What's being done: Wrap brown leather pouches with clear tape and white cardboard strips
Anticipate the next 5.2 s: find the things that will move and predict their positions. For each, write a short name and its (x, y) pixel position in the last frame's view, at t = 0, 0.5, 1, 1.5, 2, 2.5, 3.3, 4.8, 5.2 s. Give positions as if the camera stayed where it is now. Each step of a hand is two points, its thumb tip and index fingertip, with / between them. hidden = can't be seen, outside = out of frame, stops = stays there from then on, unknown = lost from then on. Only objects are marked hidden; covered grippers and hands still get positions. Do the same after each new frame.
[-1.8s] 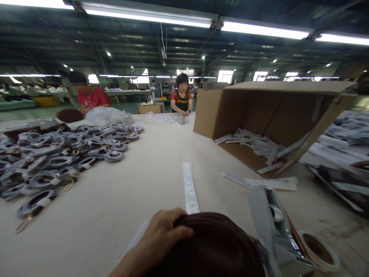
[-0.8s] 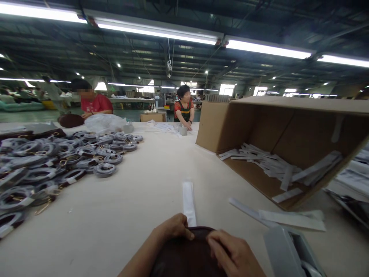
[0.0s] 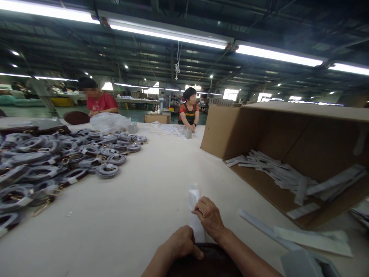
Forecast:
brown leather pouch: (199, 263) outside outside outside outside stops
translucent wrapping strip: (195, 215) (203, 247) outside outside outside outside outside hidden outside
white cardboard strip: (266, 229) (266, 229) (266, 229) (266, 229) (266, 229) (266, 229) (266, 229) hidden outside
left hand: (200, 260)/(194, 249) (199, 249)/(195, 247) (193, 250)/(192, 244) outside/(200, 264) outside outside outside unknown
right hand: (195, 210)/(195, 213) (206, 266)/(203, 242) outside outside outside outside outside unknown

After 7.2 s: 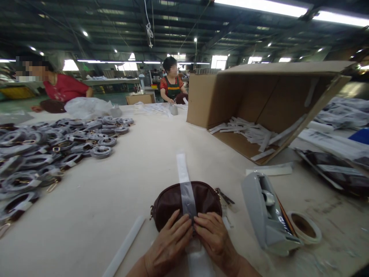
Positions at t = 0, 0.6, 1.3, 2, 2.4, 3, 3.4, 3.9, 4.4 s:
left hand: (184, 239)/(195, 230) (183, 243)/(193, 232) (186, 242)/(194, 234) (186, 238)/(193, 231) (187, 228)/(195, 223) (186, 229)/(195, 223) (186, 229)/(194, 224) (185, 233)/(194, 224) (183, 232)/(195, 224)
right hand: (199, 231)/(192, 228) (212, 253)/(200, 245) (202, 243)/(196, 244) (203, 259)/(204, 268) (195, 254)/(193, 262) (200, 275)/(203, 266) (199, 262)/(201, 269) (203, 246)/(194, 243) (202, 235)/(192, 242)

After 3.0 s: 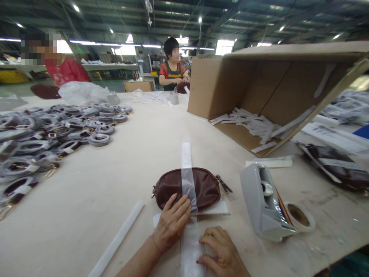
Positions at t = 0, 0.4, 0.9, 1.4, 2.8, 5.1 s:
right hand: (196, 256)/(199, 248) (196, 245)/(197, 251) (200, 230)/(192, 228) (200, 221)/(189, 227) (191, 192)/(194, 195) unknown

